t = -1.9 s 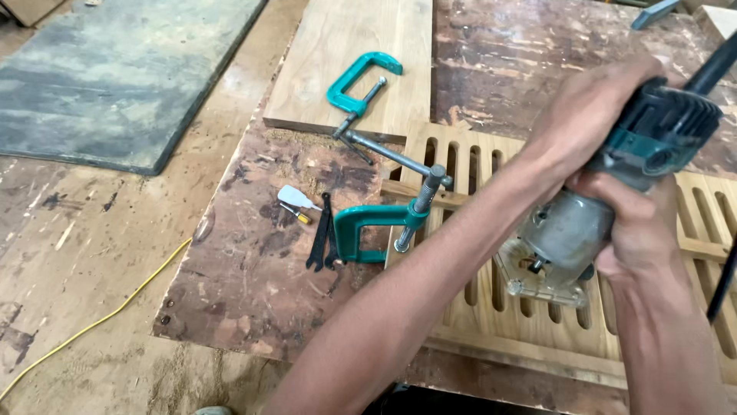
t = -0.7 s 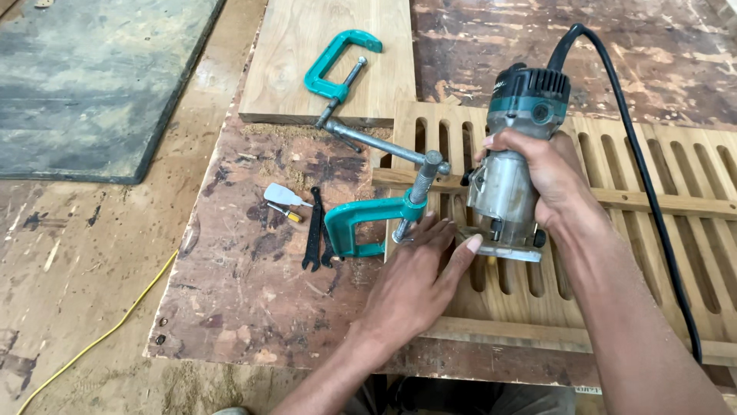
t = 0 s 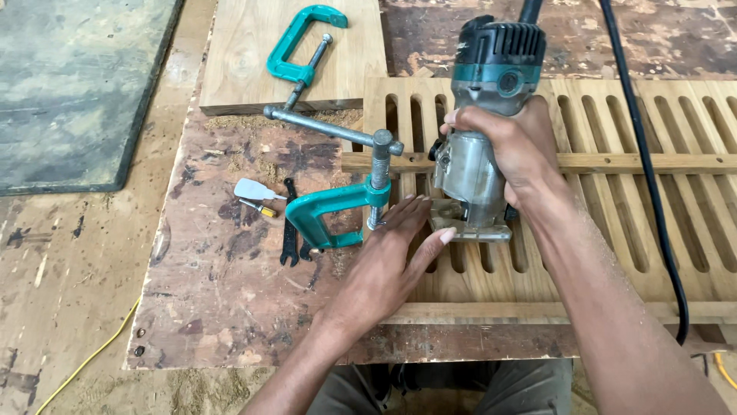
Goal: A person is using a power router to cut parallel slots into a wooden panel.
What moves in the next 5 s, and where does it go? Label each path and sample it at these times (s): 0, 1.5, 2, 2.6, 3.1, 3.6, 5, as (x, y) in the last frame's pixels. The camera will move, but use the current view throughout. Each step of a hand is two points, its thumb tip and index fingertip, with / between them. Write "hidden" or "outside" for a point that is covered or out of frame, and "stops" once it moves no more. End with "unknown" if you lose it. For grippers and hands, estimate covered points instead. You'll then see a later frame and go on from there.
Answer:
teal and black corded trim router: (486, 127) (501, 172) (502, 186) (501, 185) (497, 176) (488, 162) (496, 154)
left hand: (448, 234)/(432, 200) (444, 266)/(425, 206) (442, 270)/(424, 209) (426, 269)/(419, 210) (397, 262)/(416, 211) (406, 247)/(421, 193) (414, 244)/(419, 182)
right hand: (450, 116)/(453, 103) (453, 181)/(469, 152) (454, 194)/(467, 174) (454, 198)/(461, 176) (451, 188)/(468, 155) (447, 173)/(467, 137) (444, 185)/(449, 156)

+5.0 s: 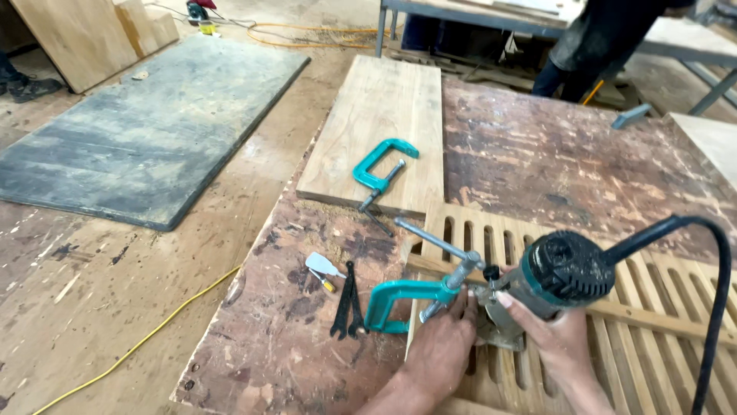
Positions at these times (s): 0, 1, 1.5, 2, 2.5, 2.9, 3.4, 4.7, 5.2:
teal and black corded trim router: (544, 284) (549, 298) (557, 316) (558, 343) (559, 335) (556, 329) (560, 343) (561, 352) (565, 352)
left hand: (456, 344)/(470, 290) outside/(475, 307) outside/(475, 321) outside/(476, 344) outside outside/(467, 410) outside/(474, 322) outside/(473, 332) outside/(469, 330)
right hand: (499, 297)/(505, 276) (503, 313)/(508, 291) (503, 335)/(509, 315) (506, 362)/(510, 351) (506, 350)/(511, 325) (504, 350)/(511, 334) (502, 362)/(508, 350) (495, 373)/(508, 336) (493, 374)/(510, 333)

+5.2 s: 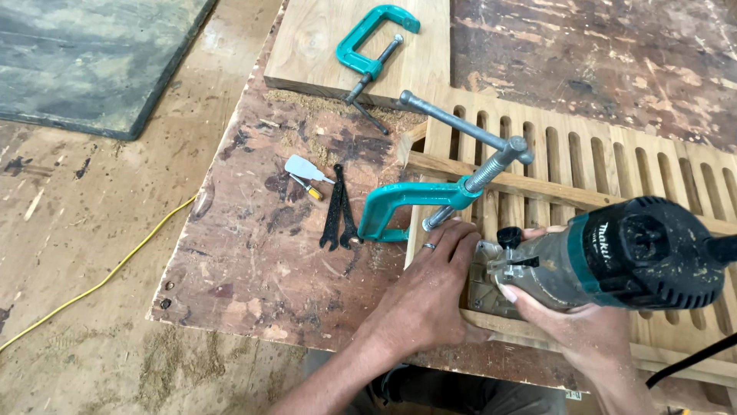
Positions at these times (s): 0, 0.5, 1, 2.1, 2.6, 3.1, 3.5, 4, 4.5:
teal and black corded trim router: (597, 261) (593, 229) (587, 194) (583, 173) (594, 178) (598, 207) (602, 233) (609, 255) (608, 262)
left hand: (490, 339)/(481, 238) (491, 340)/(476, 228) (494, 341)/(476, 226) (491, 344)/(476, 224) (489, 345)/(485, 224) (495, 345)/(486, 249) (490, 353)/(490, 271) (488, 359)/(491, 289) (488, 354)/(490, 300)
right hand: (505, 285)/(530, 241) (503, 258)/(524, 223) (505, 225)/(528, 192) (504, 210)/(524, 175) (531, 202)/(545, 165) (534, 218)/(552, 195) (536, 242)/(549, 218) (535, 262)/(550, 236) (537, 269)/(550, 241)

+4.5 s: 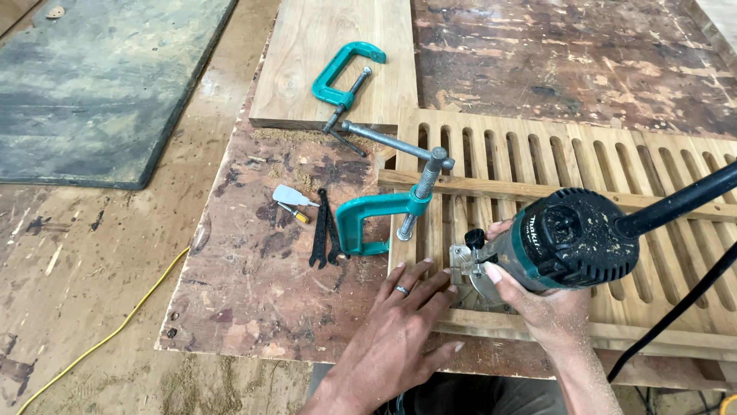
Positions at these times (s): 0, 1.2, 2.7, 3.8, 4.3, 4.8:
teal and black corded trim router: (546, 248) (520, 192) (532, 199) (521, 177) (517, 162) (541, 173)
left hand: (459, 347)/(456, 296) (449, 270)/(446, 219) (474, 270)/(467, 223) (492, 263)/(474, 223) (499, 244)/(474, 221) (531, 257)/(496, 233)
right hand: (488, 262)/(496, 235) (474, 206)/(487, 182) (474, 221)/(489, 190) (472, 178)/(499, 161) (472, 157)/(490, 151) (498, 166)/(517, 156)

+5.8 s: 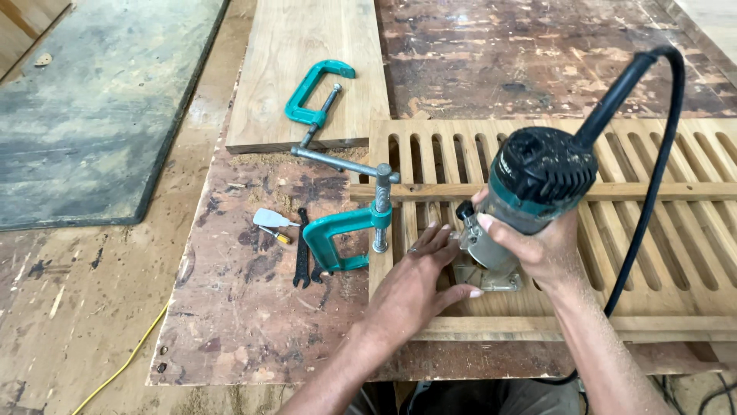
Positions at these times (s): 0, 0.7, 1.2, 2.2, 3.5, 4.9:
teal and black corded trim router: (523, 203) (522, 219) (515, 204) (510, 175) (525, 190) (536, 216)
left hand: (483, 294)/(461, 242) (470, 298)/(453, 238) (465, 285)/(450, 227) (462, 255)/(446, 216) (486, 322)/(461, 228) (529, 375)/(534, 305)
right hand: (474, 214)/(478, 196) (478, 232)/(485, 214) (475, 217)/(480, 197) (469, 191)/(474, 172) (474, 220)/(482, 188) (490, 245)/(491, 213)

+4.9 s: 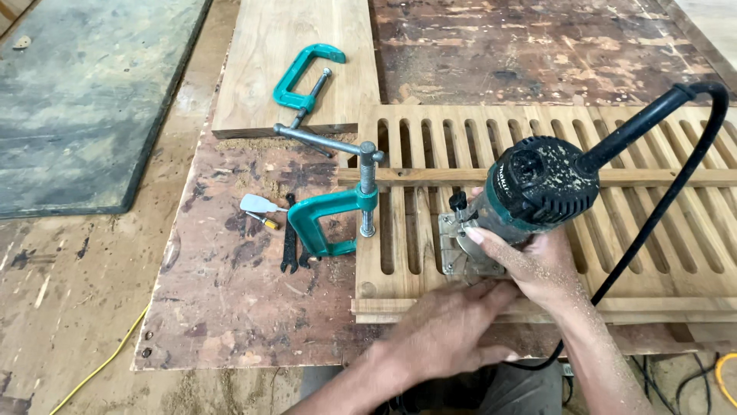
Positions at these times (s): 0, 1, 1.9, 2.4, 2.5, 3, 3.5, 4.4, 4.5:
teal and black corded trim router: (521, 202) (523, 218) (525, 216) (519, 202) (520, 203) (523, 209) (526, 223) (530, 230) (532, 230)
left hand: (511, 359)/(518, 290) (466, 331)/(447, 222) (466, 321)/(438, 264) (485, 356)/(493, 300) (457, 342)/(462, 312) (468, 335)/(445, 218) (467, 323)/(447, 224) stops
right hand: (474, 230)/(476, 199) (470, 248)/(480, 211) (474, 242)/(474, 210) (472, 232)/(475, 200) (473, 234)/(475, 199) (468, 239)/(475, 203) (477, 251)/(478, 218) (470, 273)/(480, 221) (471, 276)/(479, 221)

